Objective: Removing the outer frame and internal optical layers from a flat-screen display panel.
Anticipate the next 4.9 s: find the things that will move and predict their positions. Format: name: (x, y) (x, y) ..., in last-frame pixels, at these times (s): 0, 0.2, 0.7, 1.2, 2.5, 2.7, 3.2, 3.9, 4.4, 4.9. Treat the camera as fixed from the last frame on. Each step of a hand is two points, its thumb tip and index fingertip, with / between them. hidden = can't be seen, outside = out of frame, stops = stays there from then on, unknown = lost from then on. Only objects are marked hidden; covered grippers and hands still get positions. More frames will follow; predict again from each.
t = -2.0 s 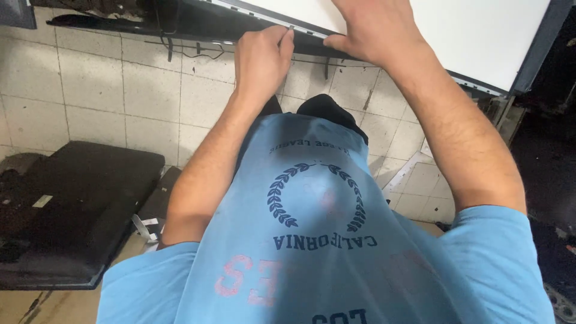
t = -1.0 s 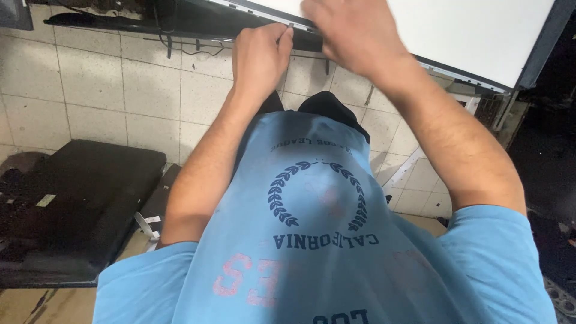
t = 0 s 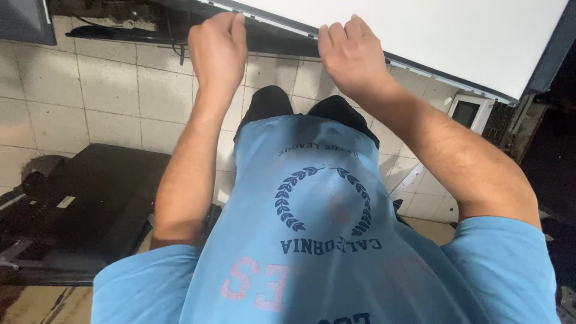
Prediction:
large white display panel with black frame: (414, 22) (406, 20) (393, 17) (391, 12) outside outside outside outside outside outside
thin metal pry tool: hidden hidden hidden outside (170, 29) (142, 30) outside outside outside outside
left hand: (236, 18)/(233, 45) (234, 11)/(224, 42) (173, 1)/(166, 27) outside/(155, 31) (166, 41)/(174, 47) (144, 44)/(156, 47) outside outside outside outside
right hand: (353, 41)/(336, 46) (349, 39)/(336, 42) (353, 40)/(340, 48) (334, 26)/(319, 28) (341, 47)/(345, 62) (335, 51)/(349, 69) (348, 70)/(340, 66) (358, 51)/(348, 52) (359, 43)/(352, 42) (353, 49)/(345, 53)

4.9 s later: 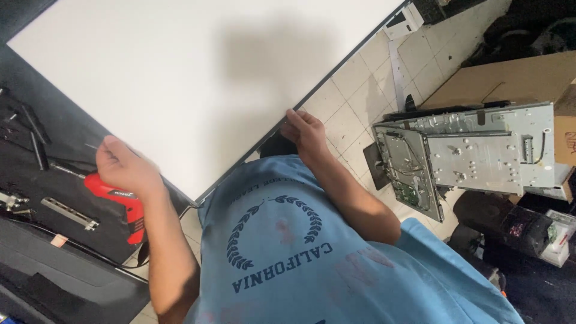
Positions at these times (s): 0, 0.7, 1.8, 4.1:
large white display panel with black frame: (203, 63) (217, 67) (259, 74) (173, 153)
left hand: (107, 142)/(123, 152) (112, 143)/(127, 142) (99, 149)/(116, 154) (77, 140)/(90, 167)
right hand: (289, 113)/(286, 117) (284, 107)/(284, 117) (283, 115)/(285, 142) (285, 92)/(241, 121)

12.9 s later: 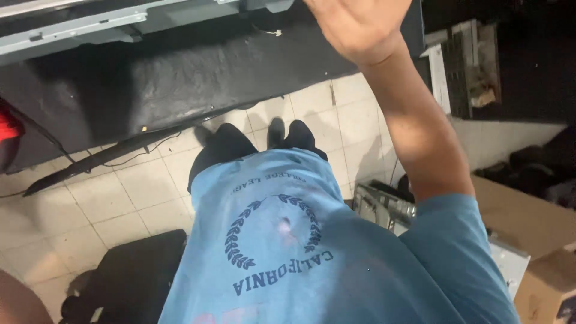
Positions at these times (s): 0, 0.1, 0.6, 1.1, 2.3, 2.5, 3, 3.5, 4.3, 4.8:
large white display panel with black frame: hidden (156, 6) (244, 37) outside outside outside outside outside outside outside

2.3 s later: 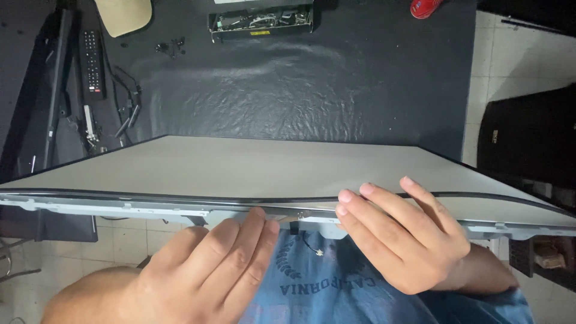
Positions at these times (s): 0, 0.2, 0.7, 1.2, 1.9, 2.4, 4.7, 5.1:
large white display panel with black frame: (288, 171) (287, 170) (297, 171) (302, 169) (300, 166) (270, 171) (226, 168) (287, 160)
thin metal pry tool: (288, 219) (289, 217) (307, 215) (304, 210) hidden hidden hidden hidden
left hand: (260, 246)/(269, 225) (262, 246)/(269, 223) (275, 243)/(292, 219) (272, 242)/(279, 209) (268, 217)/(264, 186) (141, 228)/(169, 253) (31, 172)/(34, 206) (241, 191)/(243, 184)
right hand: (343, 212)/(342, 209) (344, 210)/(342, 209) (346, 214)/(344, 207) (340, 210)/(341, 205) (344, 203)/(343, 197) (362, 208)/(351, 199) (392, 210)/(380, 187) (343, 195)/(358, 182)

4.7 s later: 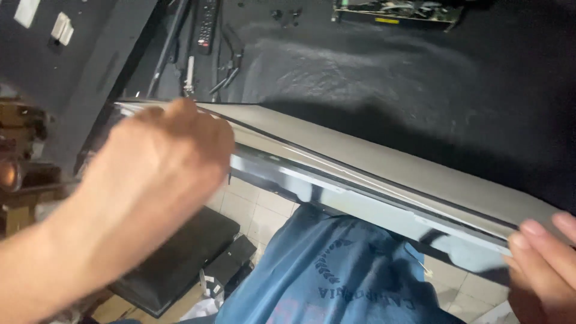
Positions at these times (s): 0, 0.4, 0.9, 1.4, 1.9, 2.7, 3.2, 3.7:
large white display panel with black frame: (347, 167) (432, 183) (491, 195) (524, 202) outside outside (487, 225) (341, 219)
left hand: (171, 120)/(166, 152) (379, 204)/(379, 196) (415, 206)/(422, 201) (554, 256)/(534, 255) outside outside (333, 275)/(337, 282) (163, 254)/(191, 241)
right hand: (515, 268)/(511, 238) (477, 238)/(510, 233) outside outside outside outside outside outside

